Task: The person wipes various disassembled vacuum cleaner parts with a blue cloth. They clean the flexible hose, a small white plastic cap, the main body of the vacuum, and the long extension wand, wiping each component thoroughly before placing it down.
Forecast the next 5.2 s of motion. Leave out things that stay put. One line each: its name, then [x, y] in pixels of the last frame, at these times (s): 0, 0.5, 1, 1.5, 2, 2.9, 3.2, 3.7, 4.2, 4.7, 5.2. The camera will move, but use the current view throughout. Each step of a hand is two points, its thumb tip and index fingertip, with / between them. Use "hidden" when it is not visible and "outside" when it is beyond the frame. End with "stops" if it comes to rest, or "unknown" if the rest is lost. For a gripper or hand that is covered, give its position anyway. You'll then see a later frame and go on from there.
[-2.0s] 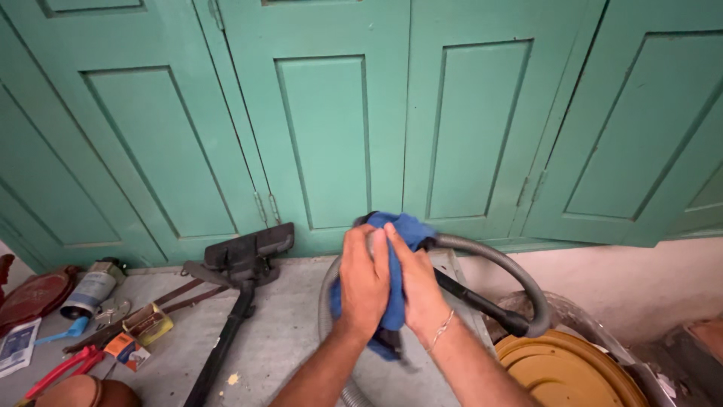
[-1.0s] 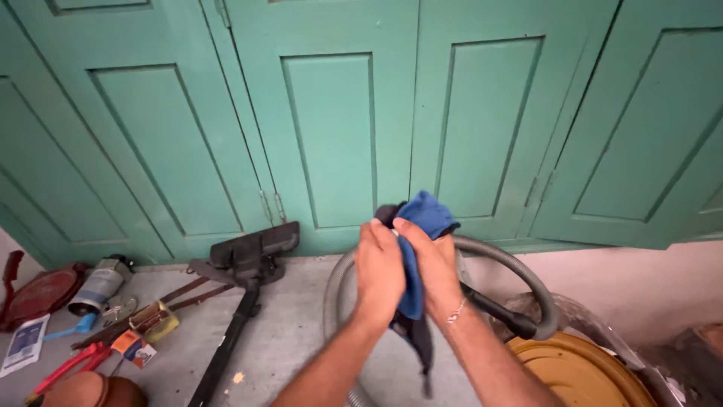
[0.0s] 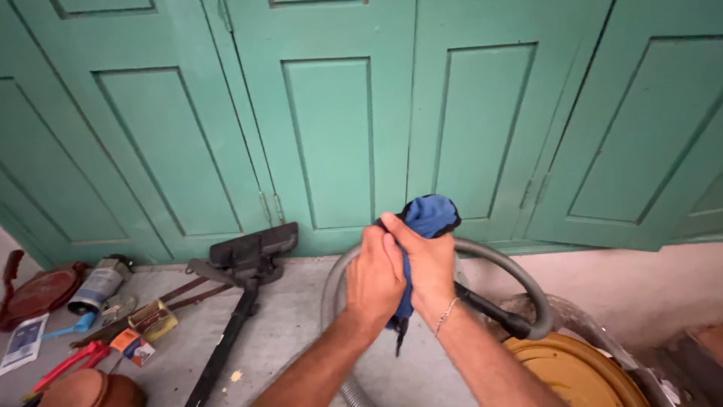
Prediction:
blue and dark gray cloth: [420, 230] [427, 267] [411, 262] [423, 279] [423, 288] [405, 306] [411, 297] [408, 303] [425, 308] [434, 299] [493, 312]
white light bulb: hidden [397, 236] [394, 250] [397, 258] [401, 257] [404, 234] [407, 231] [386, 239] [400, 227] [419, 207] [418, 289]
left hand: [390, 234]/[386, 237] [364, 211]/[387, 229] [370, 228]/[395, 239] [367, 221]/[387, 242] [379, 231]/[398, 254] [373, 215]/[393, 234] [382, 208]/[373, 203] [388, 227]/[388, 211] [393, 220]/[393, 211] [439, 223]/[419, 199] [427, 300]/[406, 280]
right hand: [392, 222]/[398, 223] [481, 220]/[422, 217] [409, 216]/[407, 223] [416, 207]/[397, 222] [421, 209]/[397, 229] [385, 267]/[385, 260] [386, 258]/[398, 237] [384, 276]/[382, 233] [389, 267]/[393, 241] [414, 240]/[420, 227] [479, 264]/[486, 263]

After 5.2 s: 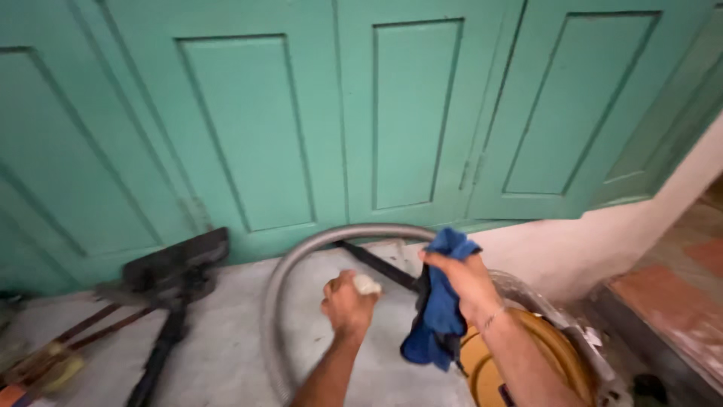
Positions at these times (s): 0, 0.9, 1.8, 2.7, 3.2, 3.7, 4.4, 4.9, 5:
blue and dark gray cloth: [438, 303] [410, 313] [316, 320] [441, 259] [413, 375] outside outside [478, 397] [492, 382]
black vacuum wand with floor head: [159, 354] [159, 354] [159, 366] [247, 343] [203, 335] [247, 288] [279, 263] [290, 256] [291, 260]
left hand: [373, 295]/[350, 277] [352, 296]/[337, 292] [177, 370]/[158, 364] [313, 313]/[307, 275] [315, 362]/[296, 344] [343, 379]/[334, 351] [337, 318]/[299, 295] [343, 298]/[324, 291] [342, 300]/[322, 292]
right hand: [421, 255]/[428, 252] [406, 278]/[404, 274] [319, 282]/[320, 282] [407, 208]/[447, 197] [391, 309]/[421, 314] [427, 360]/[456, 371] [429, 363]/[458, 375] [453, 337]/[472, 337] [453, 318]/[474, 313]

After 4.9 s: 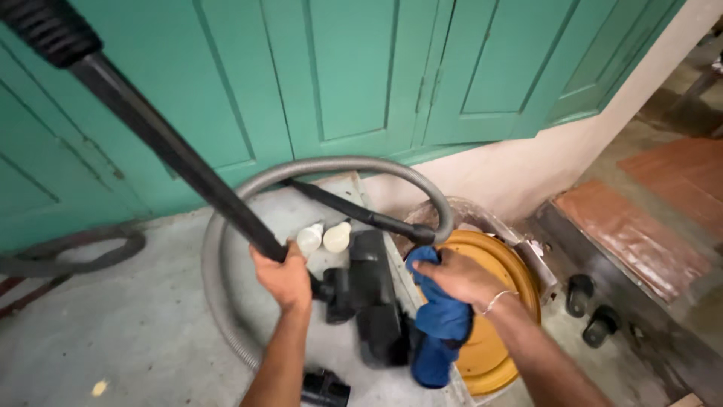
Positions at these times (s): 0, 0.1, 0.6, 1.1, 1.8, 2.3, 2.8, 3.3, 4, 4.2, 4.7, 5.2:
blue and dark gray cloth: [441, 317] [454, 302] [363, 267] [363, 241] [379, 248] [388, 286] [397, 289] [398, 268] [365, 268] [368, 270] [373, 274] [394, 302]
black vacuum wand with floor head: [220, 198] [224, 202] [236, 201] [237, 209] [238, 197] [237, 196] [239, 196] [235, 193] [232, 199] [234, 198] [236, 197] [243, 199]
left hand: [293, 238]/[271, 234] [293, 240]/[268, 234] [313, 251]/[283, 249] [307, 259]/[282, 255] [306, 257]/[283, 252] stops
right hand: [414, 264]/[433, 261] [413, 245]/[434, 238] [349, 294]/[352, 264] [374, 259]/[372, 247] [381, 258]/[372, 243] [337, 302]/[331, 285] [345, 329]/[329, 322] [331, 279]/[330, 274] [369, 291]/[359, 273] [376, 283]/[370, 264] [377, 284]/[376, 267] [356, 354]/[345, 339]

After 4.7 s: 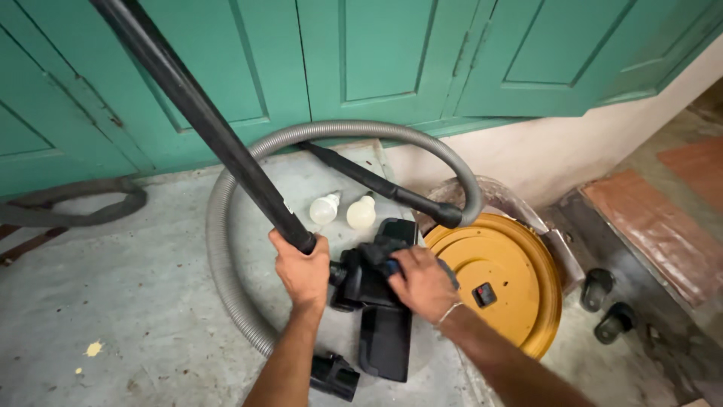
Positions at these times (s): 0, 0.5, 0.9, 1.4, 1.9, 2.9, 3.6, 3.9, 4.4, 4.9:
blue and dark gray cloth: [390, 263] [411, 298] [407, 312] [406, 317] [422, 304] [414, 233] [380, 284] [408, 297] [420, 298] [263, 203]
black vacuum wand with floor head: [242, 162] [251, 164] [254, 163] [257, 163] [252, 159] [257, 165] [260, 168] [262, 167] [254, 160] [238, 108]
left hand: [318, 235]/[288, 226] [320, 236]/[291, 224] [321, 238]/[293, 225] [323, 238]/[296, 226] [322, 238]/[294, 227] [324, 238]/[298, 227] [321, 235]/[294, 225] [321, 236]/[295, 224] [325, 234]/[297, 225] [292, 239]/[295, 219]
right hand: [393, 275]/[394, 256] [365, 350]/[353, 333] [401, 348]/[389, 325] [404, 348]/[394, 325] [423, 327]/[422, 308] [404, 241]/[410, 232] [366, 319]/[358, 304] [362, 333]/[356, 322] [346, 313]/[340, 300] [269, 208]/[293, 143]

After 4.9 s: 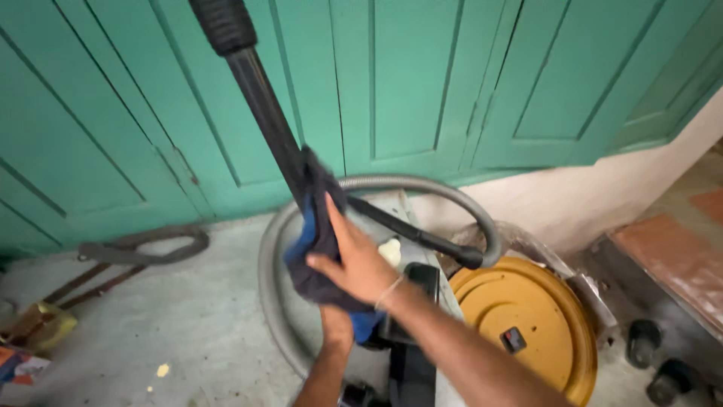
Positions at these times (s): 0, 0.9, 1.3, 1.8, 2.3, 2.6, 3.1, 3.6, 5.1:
blue and dark gray cloth: [320, 243] [325, 239] [321, 234] [253, 142] [167, 68] [175, 33] [167, 10] [194, 46] [391, 295]
black vacuum wand with floor head: [294, 170] [293, 202] [297, 193] [305, 223] [288, 206] [265, 210] [263, 202] [273, 209] [376, 214]
left hand: [333, 276]/[336, 259] [337, 253]/[314, 229] [334, 240]/[305, 214] [241, 121]/[221, 94] [180, 40]/[162, 4] [206, 14]/outside outside outside [388, 249]/[389, 237]
right hand: [325, 247]/[342, 198] [343, 268]/[358, 225] [324, 298]/[362, 230] [333, 302]/[347, 260] [272, 241]/[284, 181] [271, 239]/[276, 194] [270, 247]/[270, 214] [277, 245]/[278, 209] [340, 29]/outside

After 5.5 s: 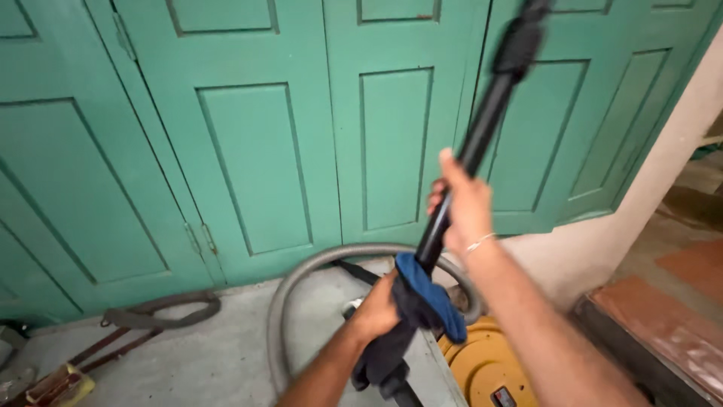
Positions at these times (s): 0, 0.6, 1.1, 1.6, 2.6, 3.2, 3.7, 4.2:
blue and dark gray cloth: [416, 311] [412, 262] [356, 276] [385, 263] [387, 228] [369, 248] [349, 239] [363, 254]
black vacuum wand with floor head: [441, 226] [505, 208] [531, 222] [544, 219] [549, 221] [524, 219] [540, 222] [546, 226]
left hand: [422, 293]/[420, 273] [403, 265]/[396, 233] [381, 245]/[378, 239] [406, 257]/[400, 222] [411, 239]/[385, 214] [384, 238]/[378, 232] [362, 224]/[362, 212] [390, 235]/[385, 221]
right hand: [447, 156]/[449, 182] [465, 201]/[456, 221] [520, 196]/[511, 216] [527, 199]/[511, 220] [522, 201]/[503, 222] [448, 226]/[463, 228] [471, 226]/[481, 225] [501, 224]/[507, 223]

